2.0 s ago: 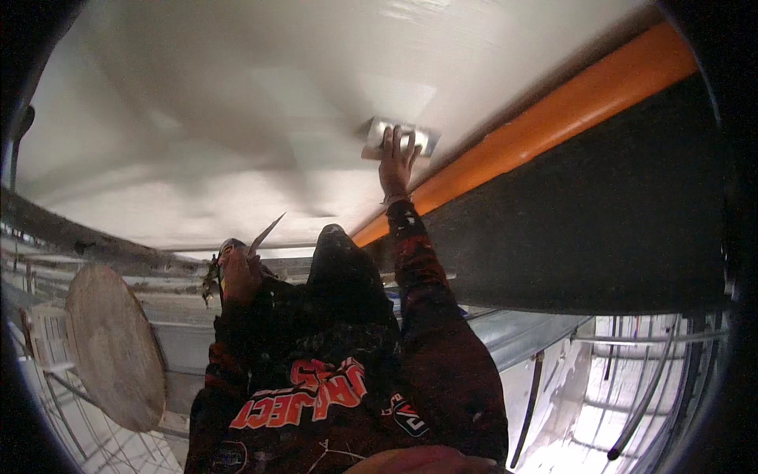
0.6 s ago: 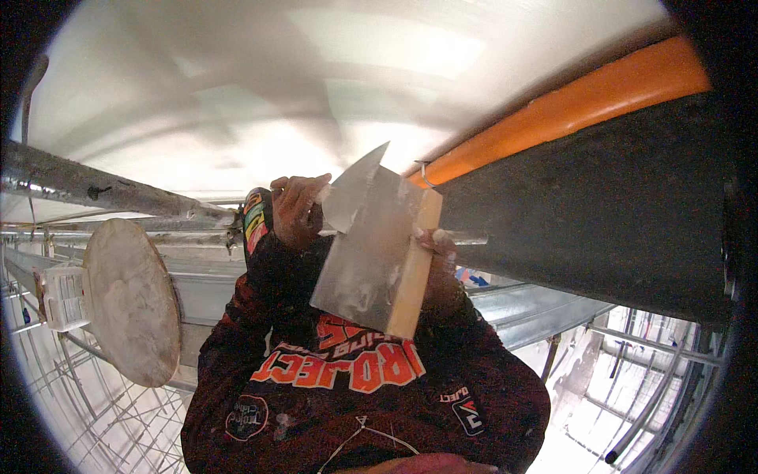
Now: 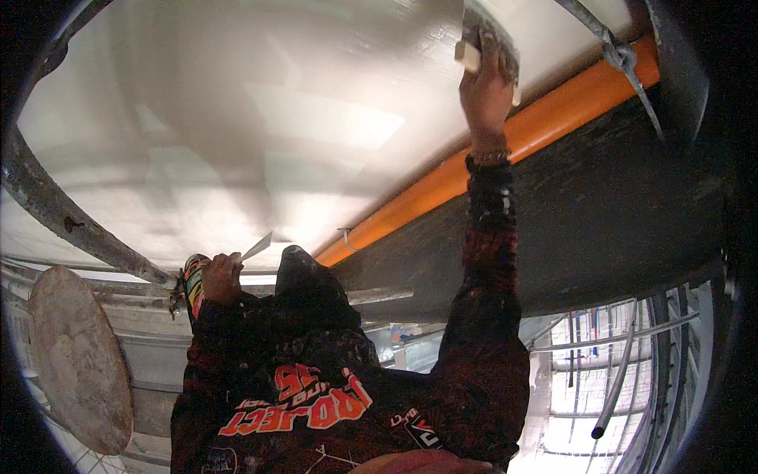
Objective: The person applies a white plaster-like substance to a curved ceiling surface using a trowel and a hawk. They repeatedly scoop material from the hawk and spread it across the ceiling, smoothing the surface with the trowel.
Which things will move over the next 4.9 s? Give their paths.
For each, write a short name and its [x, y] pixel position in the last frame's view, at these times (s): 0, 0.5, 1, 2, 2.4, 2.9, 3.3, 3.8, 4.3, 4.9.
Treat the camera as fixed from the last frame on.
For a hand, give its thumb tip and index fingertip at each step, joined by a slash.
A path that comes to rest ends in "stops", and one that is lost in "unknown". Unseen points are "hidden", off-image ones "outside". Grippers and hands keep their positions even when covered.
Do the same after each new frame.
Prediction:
wide rectangular steel scraper with wooden grip: [489, 45] [420, 79] [502, 26] [539, 46] [464, 97] [480, 60] [531, 20] [360, 145] [346, 258] [304, 302]
flared metal putty knife: [256, 248] [248, 251] [245, 250] [241, 247] [244, 244] [245, 245] [239, 240] [239, 237] [296, 239] [270, 220]
left hand: [238, 265]/[236, 255] [233, 269]/[230, 260] [229, 266]/[226, 259] [229, 265]/[227, 259] [229, 263]/[227, 258] [232, 265]/[229, 259] [225, 264]/[222, 256] [227, 263]/[224, 260] [274, 255]/[258, 277] [241, 232]/[245, 217]
right hand: [474, 58]/[483, 29] [401, 90]/[407, 66] [489, 24]/outside [512, 54]/[523, 30] [447, 102]/[460, 81] [462, 69]/[477, 39] outside [361, 175]/[365, 147] [351, 282]/[337, 257] [361, 288]/[333, 273]

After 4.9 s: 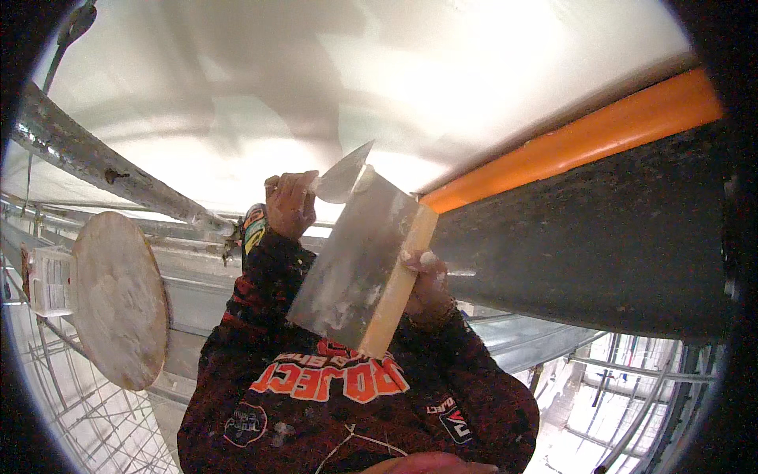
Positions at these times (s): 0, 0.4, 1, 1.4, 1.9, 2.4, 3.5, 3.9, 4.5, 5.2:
wide rectangular steel scraper with wooden grip: [362, 263] [535, 37] [482, 58] outside [473, 65] [511, 23] [393, 130] [376, 219] [398, 199] [360, 202]
flared metal putty knife: [341, 178] [317, 185] [309, 183] [313, 184] [307, 184] [303, 185] [302, 189] [308, 221] [280, 215] [240, 183]
left hand: [310, 187]/[315, 173] [297, 203]/[296, 198] [294, 205]/[291, 202] [296, 203]/[293, 201] [291, 203]/[289, 200] [287, 203]/[285, 200] [288, 217]/[285, 216] [283, 255]/[277, 248] [278, 245]/[271, 237] [253, 215]/[252, 219]
right hand: [421, 259]/[396, 239] [528, 62]/[538, 23] [469, 71]/[465, 39] unknown

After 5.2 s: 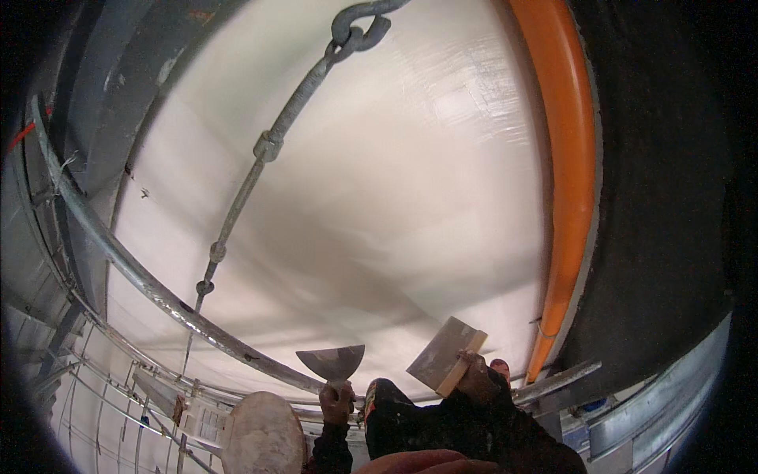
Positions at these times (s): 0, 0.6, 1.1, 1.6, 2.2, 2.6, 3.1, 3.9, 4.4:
wide rectangular steel scraper with wooden grip: [448, 355] [501, 214] outside [409, 38] [486, 172] hidden hidden outside [475, 138]
flared metal putty knife: [333, 364] [159, 194] [181, 166] [180, 168] [182, 167] [183, 165] [175, 168] [190, 160] [183, 165]
left hand: [346, 383]/[348, 387] [185, 218]/[183, 211] [202, 197]/[198, 191] [201, 199]/[204, 196] [200, 200]/[203, 194] [202, 196]/[200, 190] [200, 205]/[199, 197] [206, 195]/[205, 191] [200, 199]/[199, 195]
right hand: [463, 352]/[458, 349] [497, 240]/[501, 197] outside outside [484, 182]/[466, 155] outside outside outside [475, 146]/[460, 121]

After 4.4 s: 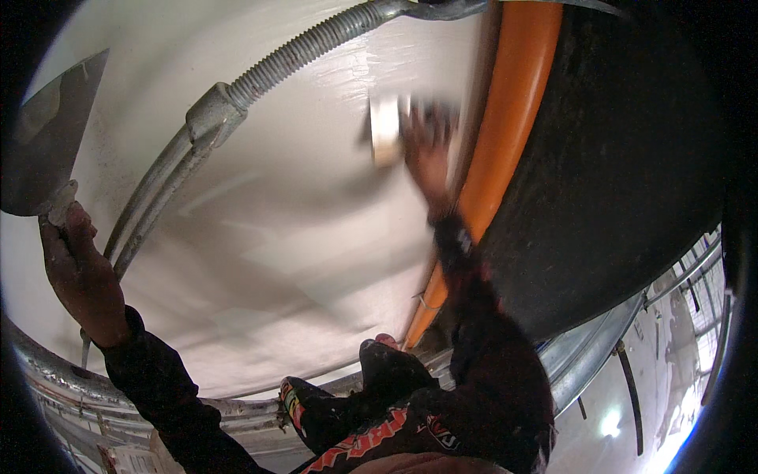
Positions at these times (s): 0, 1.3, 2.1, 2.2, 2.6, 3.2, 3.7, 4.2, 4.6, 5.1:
wide rectangular steel scraper with wooden grip: [412, 128] [386, 250] [323, 72] [311, 40] [328, 204] [268, 35] [321, 327] [329, 321] [346, 328] [344, 326]
flared metal putty knife: [50, 142] [54, 145] [38, 164] [43, 168] [67, 132] [39, 218] hidden [27, 229] [89, 355] [96, 403]
left hand: [72, 204]/[69, 194] [84, 208]/[74, 193] [69, 224]/[61, 209] [70, 221]/[65, 204] [91, 208]/[78, 194] [60, 224]/[59, 211] [61, 207]/[67, 207] [66, 270]/[52, 261] [125, 391]/[111, 386] [131, 417]/[120, 414]
right hand: [406, 135]/[403, 108] [389, 264]/[376, 242] outside [306, 64]/[290, 31] [322, 220]/[304, 198] [214, 52]/[200, 27] [316, 338]/[307, 322] [330, 333]/[317, 317] [345, 329]/[334, 315] [348, 333]/[336, 319]

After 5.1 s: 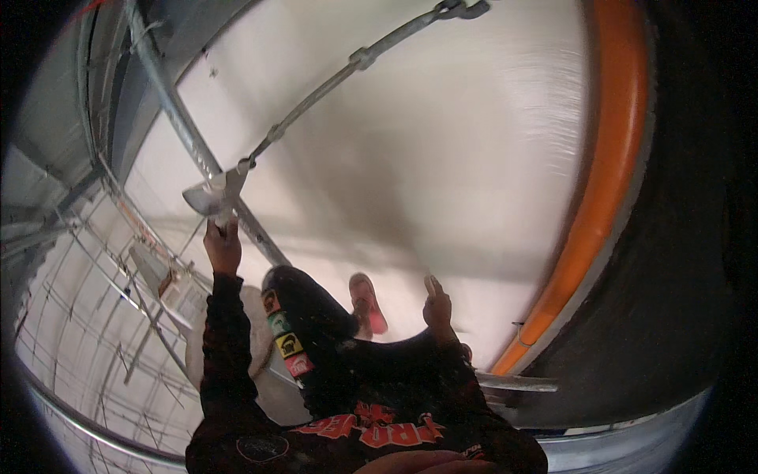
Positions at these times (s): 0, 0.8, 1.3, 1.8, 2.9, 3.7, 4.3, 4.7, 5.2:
wide rectangular steel scraper with wooden grip: [431, 288] [421, 293] [411, 288] [410, 291] [407, 297] [342, 307] [379, 212] [375, 124] [381, 158]
flared metal putty knife: [216, 194] [208, 203] [212, 202] [210, 202] [212, 198] [305, 250] [312, 292] [308, 286] [298, 285]
left hand: [232, 216]/[225, 214] [233, 206]/[233, 213] [238, 205]/[241, 210] [237, 205]/[237, 208] [236, 207]/[240, 220] [282, 264]/[282, 243] [278, 296]/[279, 278] [277, 292]/[278, 279] [271, 289]/[271, 276]
right hand: [431, 297]/[428, 278] [418, 303]/[416, 285] [415, 306]/[412, 289] [414, 307]/[410, 288] [408, 309]/[410, 290] [374, 284]/[365, 288] [391, 230]/[398, 214] [378, 131]/[352, 117] [376, 165]/[364, 147]

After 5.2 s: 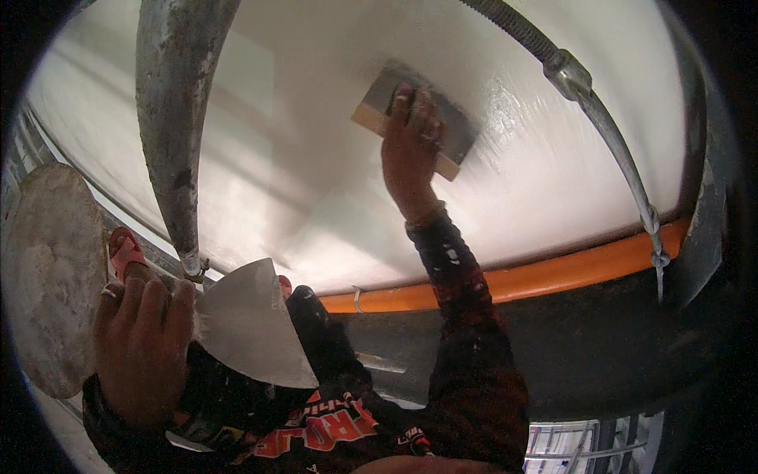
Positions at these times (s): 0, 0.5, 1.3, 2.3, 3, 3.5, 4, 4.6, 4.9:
wide rectangular steel scraper with wooden grip: [416, 120] [417, 92] [396, 106] [259, 276] stops
flared metal putty knife: [252, 324] [245, 317] [241, 318] [405, 28] [411, 44] [411, 42] [411, 48] [424, 43] [422, 45]
left hand: [176, 316]/[172, 284] [169, 312]/[168, 281] [163, 315]/[158, 281] [362, 57]/[356, 41] [359, 70]/[356, 52] [364, 67]/[355, 51] [365, 71]/[364, 52] [396, 77]/[391, 60] [388, 75]/[381, 63]
right hand: [395, 116]/[408, 86] [390, 91]/[405, 65] [380, 107]/[389, 73] [259, 306]/[260, 263] [264, 299]/[261, 266] [263, 301]/[269, 259] stops

